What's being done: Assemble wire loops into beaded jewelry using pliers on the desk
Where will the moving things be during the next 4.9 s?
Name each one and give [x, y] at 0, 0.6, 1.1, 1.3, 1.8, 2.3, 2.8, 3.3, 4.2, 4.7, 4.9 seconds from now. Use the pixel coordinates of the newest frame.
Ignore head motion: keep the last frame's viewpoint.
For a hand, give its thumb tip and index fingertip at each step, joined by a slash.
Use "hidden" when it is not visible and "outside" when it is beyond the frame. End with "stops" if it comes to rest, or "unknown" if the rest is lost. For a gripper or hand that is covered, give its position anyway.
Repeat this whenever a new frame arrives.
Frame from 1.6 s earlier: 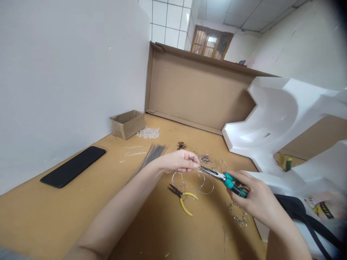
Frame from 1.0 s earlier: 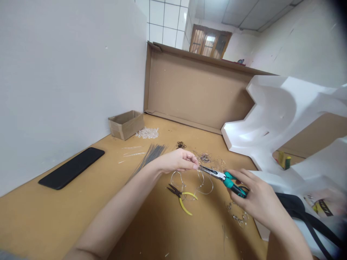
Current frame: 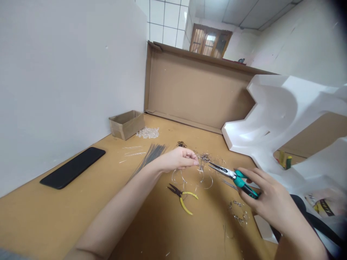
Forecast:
green-handled pliers: [236, 177] [224, 176] [225, 175] [226, 176] [226, 179] [226, 181] [226, 183] [226, 184] [209, 192] [209, 197] [209, 197]
silver wire loop bracelet: [195, 176] [194, 177] [194, 177] [194, 177] [195, 178] [194, 178] [195, 179] [194, 178] [191, 172] [193, 173] [201, 171]
left hand: [200, 164]/[196, 165] [199, 163]/[194, 165] [198, 164]/[195, 166] [199, 164]/[196, 167] [201, 166]/[197, 168] [200, 166]/[197, 168] [200, 166]/[198, 167] [200, 166]/[199, 167] [199, 158]/[197, 160] [200, 157]/[197, 159] [203, 157]/[201, 160]
right hand: [243, 186]/[237, 171] [234, 182]/[228, 168] [234, 179]/[229, 168] [234, 183]/[230, 170] [236, 185]/[231, 172] [235, 188]/[232, 173] [235, 190]/[233, 175] [235, 191]/[232, 181] [210, 197]/[212, 190] [207, 188]/[209, 174] [211, 172]/[209, 159]

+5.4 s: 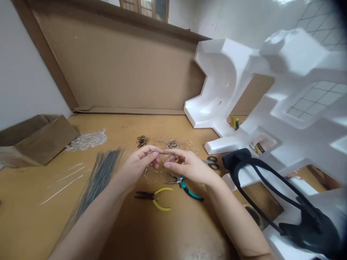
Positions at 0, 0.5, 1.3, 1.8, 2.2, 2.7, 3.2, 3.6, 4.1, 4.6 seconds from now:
silver wire loop bracelet: [159, 166] [168, 166] [167, 169] [168, 165] [169, 172] [167, 169] [170, 170] [171, 175] [171, 181] [174, 178]
left hand: [161, 153]/[162, 153] [168, 156]/[170, 154] [169, 156]/[168, 160] [158, 151]/[165, 148] [168, 162]/[172, 153] [163, 151]/[172, 155] [164, 153]/[168, 153] [170, 161]/[165, 162] [171, 163]/[166, 165] [167, 163]/[165, 158]
right hand: [165, 165]/[159, 154] [173, 160]/[166, 156] [172, 161]/[168, 159] [179, 156]/[172, 151] [179, 157]/[172, 151] [176, 159]/[173, 145] [179, 153]/[177, 156] [177, 161]/[173, 156] [176, 166]/[171, 152] [183, 155]/[183, 157]

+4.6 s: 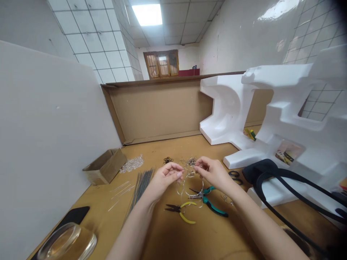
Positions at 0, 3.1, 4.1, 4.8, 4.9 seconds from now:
silver wire loop bracelet: [190, 186] [198, 192] [183, 181] [183, 185] [185, 181]
left hand: [183, 173]/[182, 170] [201, 202]/[198, 168] [190, 188]/[183, 161] [166, 174]/[178, 164] [167, 164]/[177, 160]
right hand: [195, 168]/[196, 169] [179, 188]/[182, 193] [181, 202]/[184, 160] [177, 203]/[181, 168] [181, 196]/[184, 167]

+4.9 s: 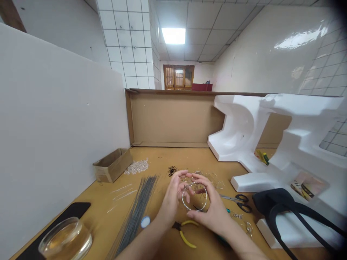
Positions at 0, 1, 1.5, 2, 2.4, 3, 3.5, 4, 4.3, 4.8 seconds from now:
silver wire loop bracelet: [195, 197] [195, 185] [199, 188] [206, 192] [212, 188] [201, 191] [198, 189] [199, 192] stops
left hand: [179, 175]/[187, 173] [184, 182]/[188, 183] [189, 179]/[188, 184] [197, 187]/[197, 192] [204, 197]/[201, 191] [201, 202]/[205, 204] [202, 196]/[201, 195] [198, 197]/[201, 191] [201, 204]/[204, 198] [197, 204]/[206, 192]
right hand: [188, 213]/[194, 182] [207, 175]/[195, 173] [212, 176]/[206, 165] [217, 182]/[204, 173] [222, 172]/[211, 172] [206, 175]/[194, 181] [205, 179]/[200, 175] [199, 178]/[193, 186] [199, 178]/[194, 189] [199, 177]/[190, 184]

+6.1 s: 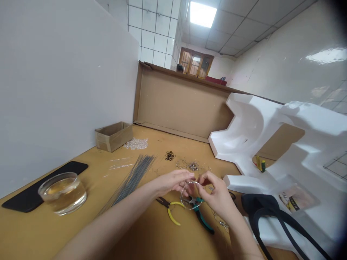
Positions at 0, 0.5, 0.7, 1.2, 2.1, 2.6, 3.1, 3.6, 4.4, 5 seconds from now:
silver wire loop bracelet: [191, 195] [186, 184] [187, 184] [190, 182] [187, 180] [184, 171] [189, 178] [191, 180] [187, 178] [187, 179]
left hand: [195, 175]/[196, 181] [195, 181]/[197, 170] [193, 183]/[198, 172] [186, 171]/[189, 170] [189, 170]/[190, 169] [186, 170]/[186, 158] [188, 173]/[187, 168] [189, 179]/[188, 170] [185, 172]/[183, 173] [184, 174]/[182, 173]
right hand: [199, 185]/[200, 187] [198, 182]/[198, 166] [197, 185]/[192, 174] [200, 181]/[196, 172] [181, 189]/[191, 166] [199, 169]/[193, 165] [200, 171]/[195, 167] [200, 168]/[196, 169] [193, 175]/[191, 171] [195, 174]/[193, 171]

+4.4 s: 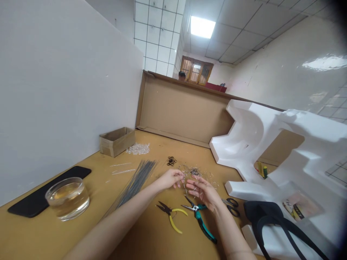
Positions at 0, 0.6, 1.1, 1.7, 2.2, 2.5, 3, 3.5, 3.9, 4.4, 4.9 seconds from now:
left hand: [187, 178]/[185, 178] [186, 179]/[183, 179] [185, 178]/[183, 179] [185, 177]/[182, 177] [183, 172]/[180, 173] [183, 172]/[180, 172] [184, 175]/[181, 172] [185, 177]/[182, 176] [186, 177]/[183, 176] [186, 177]/[182, 175] [187, 174]/[182, 174]
right hand: [195, 181]/[193, 177] [197, 180]/[194, 177] [196, 180]/[194, 178] [195, 180]/[193, 178] [199, 178]/[196, 175] [197, 182]/[196, 174] [198, 177]/[197, 179] stops

